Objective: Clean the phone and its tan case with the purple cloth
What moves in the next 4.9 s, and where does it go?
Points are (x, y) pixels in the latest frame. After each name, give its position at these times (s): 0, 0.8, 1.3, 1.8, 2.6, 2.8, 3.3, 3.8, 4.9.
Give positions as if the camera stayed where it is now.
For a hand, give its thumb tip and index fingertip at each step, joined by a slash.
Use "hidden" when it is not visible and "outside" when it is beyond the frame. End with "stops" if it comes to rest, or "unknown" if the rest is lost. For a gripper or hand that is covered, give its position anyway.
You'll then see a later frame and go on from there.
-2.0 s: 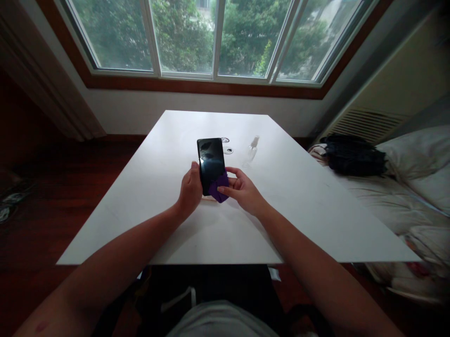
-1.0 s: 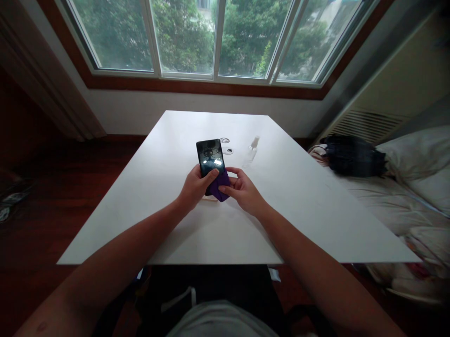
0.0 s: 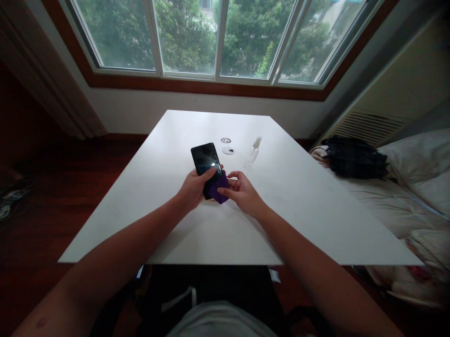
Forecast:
cream smartphone with black screen: (208, 170) (210, 170) (210, 169) (223, 171) (225, 178) (225, 178) (218, 172) (215, 170) (216, 169)
purple cloth: (219, 188) (224, 185) (231, 177) (245, 169) (241, 169) (241, 168) (213, 178) (232, 163) (225, 170)
left hand: (218, 167)/(221, 167) (201, 155)/(219, 162) (206, 159)/(215, 161) (207, 159)/(220, 163) (209, 166)/(216, 169) (209, 167)/(216, 169) (201, 167)/(211, 170) (197, 165)/(205, 165) (198, 166)/(204, 167)
right hand: (220, 190)/(229, 178) (224, 185)/(233, 175) (231, 176)/(243, 170) (245, 167)/(257, 164) (241, 170)/(253, 159) (243, 169)/(249, 162) (204, 204)/(201, 182) (223, 183)/(227, 160) (219, 193)/(216, 169)

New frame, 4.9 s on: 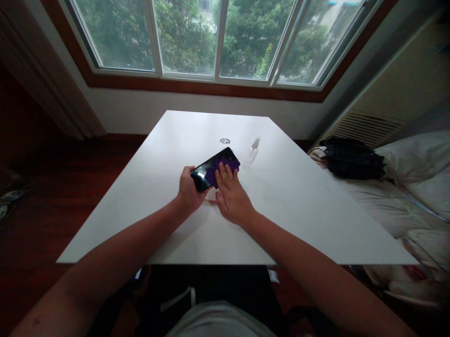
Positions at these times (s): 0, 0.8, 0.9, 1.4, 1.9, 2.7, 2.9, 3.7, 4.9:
cream smartphone with black screen: (214, 169) (212, 171) (212, 170) (216, 178) (220, 178) (222, 173) (230, 167) (231, 169) (222, 177)
purple cloth: (224, 170) (229, 164) (229, 163) (224, 170) (219, 176) (228, 174) (228, 182) (228, 188) (229, 184)
left hand: (197, 167)/(203, 167) (196, 166)/(201, 166) (195, 165)/(201, 166) (199, 163)/(209, 167) (199, 159)/(220, 168) (199, 157)/(224, 172) (209, 160)/(227, 171) (214, 171)/(210, 167) (204, 158)/(206, 164)
right hand: (217, 193)/(215, 169) (231, 186)/(230, 160) (231, 185)/(230, 159) (221, 191)/(220, 165) (218, 195)/(214, 171) (221, 189)/(224, 165) (233, 171)/(224, 170) (241, 165)/(222, 173) (226, 180)/(222, 183)

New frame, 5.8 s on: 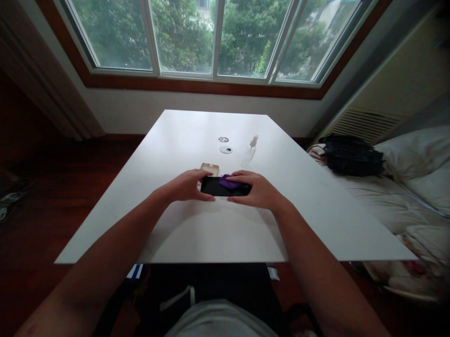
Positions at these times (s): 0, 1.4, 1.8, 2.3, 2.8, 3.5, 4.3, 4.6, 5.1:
cream smartphone with black screen: (226, 187) (223, 166) (229, 158) (223, 165) (217, 163) (217, 163) (223, 170) (224, 173) (217, 164)
purple cloth: (230, 183) (244, 152) (238, 163) (225, 163) (219, 164) (222, 165) (220, 172) (235, 155) (223, 164)
left hand: (213, 201)/(214, 176) (219, 185)/(210, 176) (224, 181)/(219, 184) (216, 168)/(224, 189) (208, 161)/(225, 179) (205, 159)/(223, 180) unknown
right hand: (230, 200)/(226, 179) (247, 172)/(251, 148) (229, 187)/(229, 166) (217, 191)/(226, 159) (211, 198)/(217, 164) (214, 195)/(221, 163) (214, 200)/(215, 171) (222, 187)/(236, 153) (217, 193)/(223, 162)

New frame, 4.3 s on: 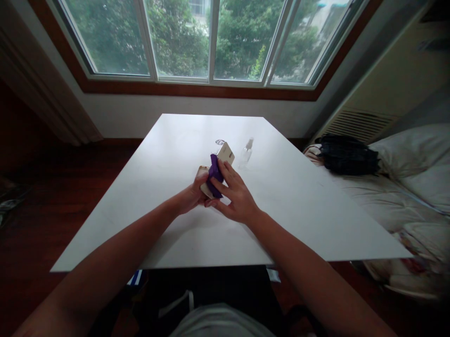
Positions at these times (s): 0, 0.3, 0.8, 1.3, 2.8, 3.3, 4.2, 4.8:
cream smartphone with black screen: (218, 173) (220, 176) (213, 167) (212, 171) (225, 178) (226, 169) (223, 176) (214, 179)
purple cloth: (215, 175) (229, 159) (218, 167) (232, 160) (236, 162) (223, 165) (239, 181) (221, 181)
right hand: (210, 203)/(210, 174) (218, 190)/(231, 157) (213, 197)/(218, 165) (230, 180)/(232, 157) (234, 176)/(242, 152) (231, 180)/(227, 162) (229, 177)/(229, 171) (224, 189)/(215, 176)

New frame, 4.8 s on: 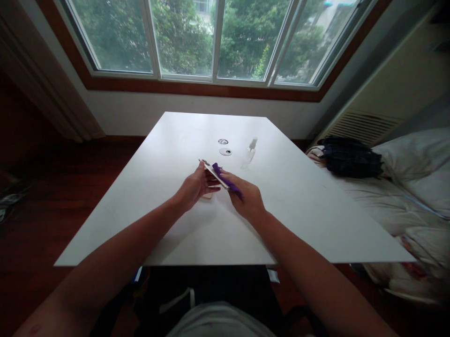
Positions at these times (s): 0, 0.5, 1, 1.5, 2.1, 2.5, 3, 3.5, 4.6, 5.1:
cream smartphone with black screen: (218, 178) (206, 182) (210, 191) (212, 189) (213, 198) (214, 198) (213, 203) (213, 197) (210, 187) (209, 184)
purple cloth: (226, 180) (208, 187) (219, 176) (209, 188) (223, 180) (232, 179) (229, 182) (231, 180) (223, 177) (221, 186)
left hand: (205, 161)/(221, 171) (195, 160)/(219, 167) (203, 163)/(223, 174) (199, 160)/(223, 172) (207, 165)/(230, 184) (207, 165)/(232, 188) (211, 169)/(231, 194) (204, 163)/(230, 184) (200, 160)/(221, 171) (205, 161)/(215, 170)
right hand: (227, 189)/(219, 175) (206, 211)/(202, 183) (221, 185)/(216, 171) (212, 198)/(204, 190) (223, 184)/(220, 168) (229, 177)/(227, 169) (225, 182)/(224, 172) (227, 178)/(225, 168) (222, 183)/(223, 165) (218, 184)/(221, 184)

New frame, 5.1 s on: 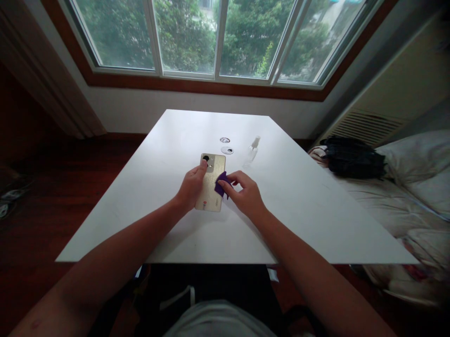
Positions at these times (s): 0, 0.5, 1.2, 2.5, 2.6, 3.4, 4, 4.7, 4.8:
cream smartphone with black screen: (211, 183) (213, 184) (216, 185) (220, 190) (220, 191) (221, 191) (235, 174) (232, 162) (235, 160)
purple cloth: (223, 184) (218, 205) (225, 187) (229, 176) (229, 177) (231, 180) (248, 170) (226, 184) (229, 183)
right hand: (221, 183)/(224, 183) (213, 197)/(214, 203) (223, 180)/(225, 186) (229, 177)/(226, 171) (229, 177)/(227, 172) (231, 174)/(229, 169) (247, 163)/(245, 161) (224, 179)/(224, 174) (226, 176)/(227, 173)

